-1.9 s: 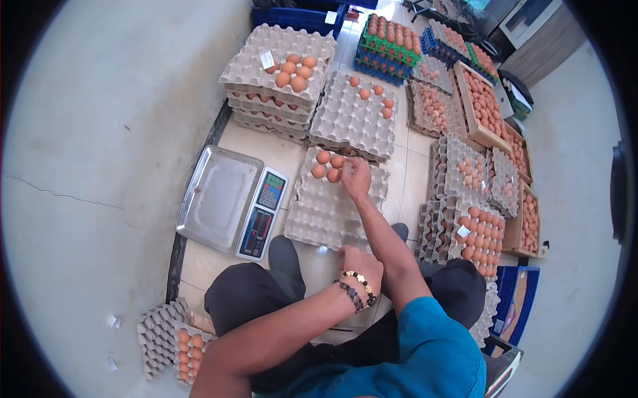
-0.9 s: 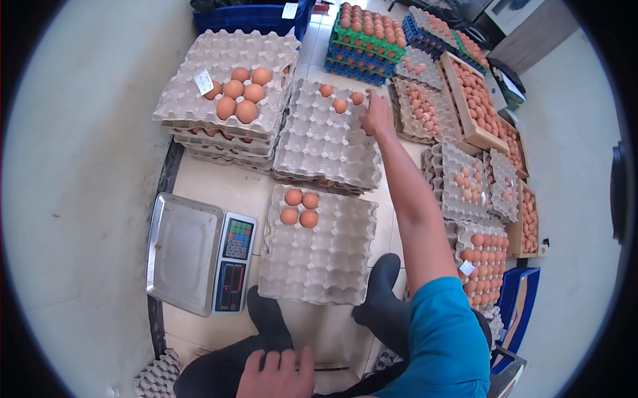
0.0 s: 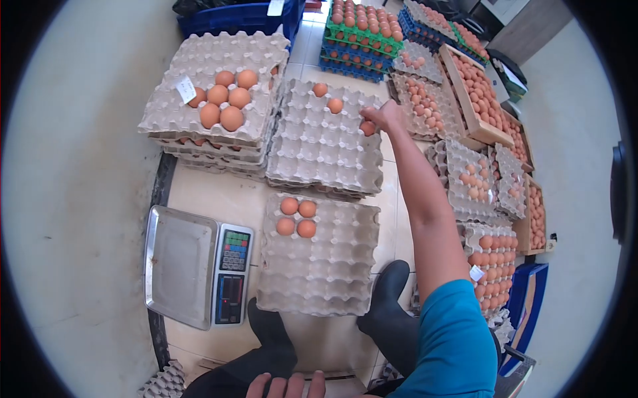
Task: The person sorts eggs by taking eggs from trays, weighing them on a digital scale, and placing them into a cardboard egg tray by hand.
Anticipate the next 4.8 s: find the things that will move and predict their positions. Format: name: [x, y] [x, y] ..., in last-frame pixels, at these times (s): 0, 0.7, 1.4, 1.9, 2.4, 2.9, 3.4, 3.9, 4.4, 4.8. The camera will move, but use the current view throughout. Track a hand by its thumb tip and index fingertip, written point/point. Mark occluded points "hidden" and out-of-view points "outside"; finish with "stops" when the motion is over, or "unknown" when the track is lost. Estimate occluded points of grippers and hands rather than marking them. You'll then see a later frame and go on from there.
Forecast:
brown egg: [336, 104] [336, 104] [336, 104] [336, 104] [336, 104] [335, 105] [343, 108] outside outside outside
brown egg: hidden [344, 193] [327, 211] stops
brown egg: hidden hidden [343, 228] [325, 231] stops
brown egg: [368, 127] [368, 127] [368, 127] [368, 127] [368, 126] [363, 161] [349, 252] outside hidden outside
left hand: outside/[312, 376] [331, 394]/[331, 383] [349, 383]/[346, 377] outside/[345, 392] outside/[315, 379] [336, 396]/[331, 369] [333, 397]/[326, 367] outside unknown
right hand: [366, 114]/[383, 112] [350, 203]/[350, 184] [337, 221]/[342, 209] [348, 220]/[353, 210] [365, 131]/[363, 123] [343, 107]/[344, 103] [347, 111]/[343, 112] outside unknown

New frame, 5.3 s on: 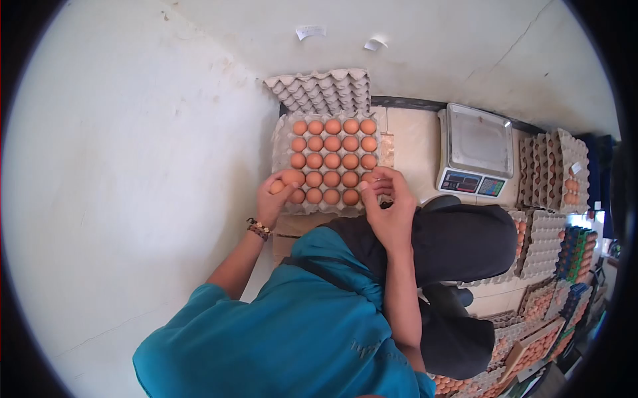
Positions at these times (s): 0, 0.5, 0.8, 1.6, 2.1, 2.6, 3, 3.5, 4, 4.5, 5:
grey cardboard egg tray: [542, 243] [542, 243] [542, 243] [542, 243] [542, 243] [542, 243] [542, 243] [542, 243] [542, 243] [547, 245] [560, 336]
brown egg: [562, 235] [562, 235] [562, 235] [562, 235] [562, 235] [564, 240] [552, 228] [505, 256] [514, 262] stops
brown egg: [277, 186] [271, 208] hidden hidden hidden hidden hidden hidden hidden hidden hidden
brown egg: [297, 179] [280, 195] [281, 195] hidden hidden hidden hidden hidden hidden hidden hidden
left hand: [298, 187]/[293, 176] [282, 203]/[273, 189] [268, 183]/[265, 173] [299, 174]/[291, 160] [422, 171]/[412, 162] [432, 171]/[426, 166] [539, 223]/[556, 209] [496, 215]/[502, 200] [462, 190]/[465, 184] [459, 190]/[460, 186] [467, 190]/[468, 186]
right hand: [365, 185]/[377, 172] [387, 180]/[392, 171] [398, 179]/[398, 172] [564, 271]/[565, 269] [562, 239]/[568, 239] [567, 242]/[569, 241] [558, 239]/[565, 230] [509, 254]/[510, 258] [531, 269]/[531, 281] [540, 272]/[538, 276] [538, 366]/[540, 365]

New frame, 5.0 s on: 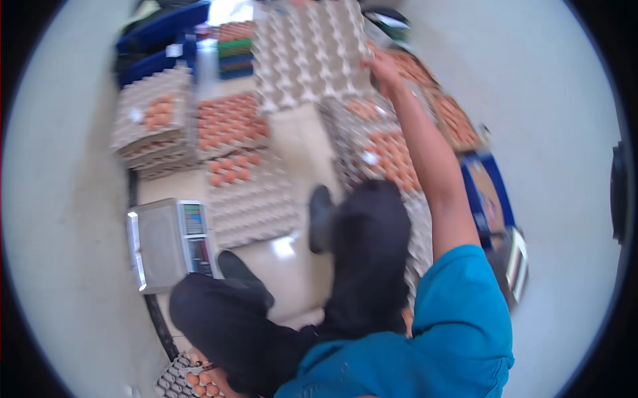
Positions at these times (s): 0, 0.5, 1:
grey cardboard egg tray: [311, 52] [461, 228] [446, 242]
left hand: [195, 293]/[193, 284] [173, 284]/[171, 273] [160, 218]/[157, 189]
right hand: [360, 63]/[359, 58] [499, 253]/[494, 236] [481, 192]/[484, 184]

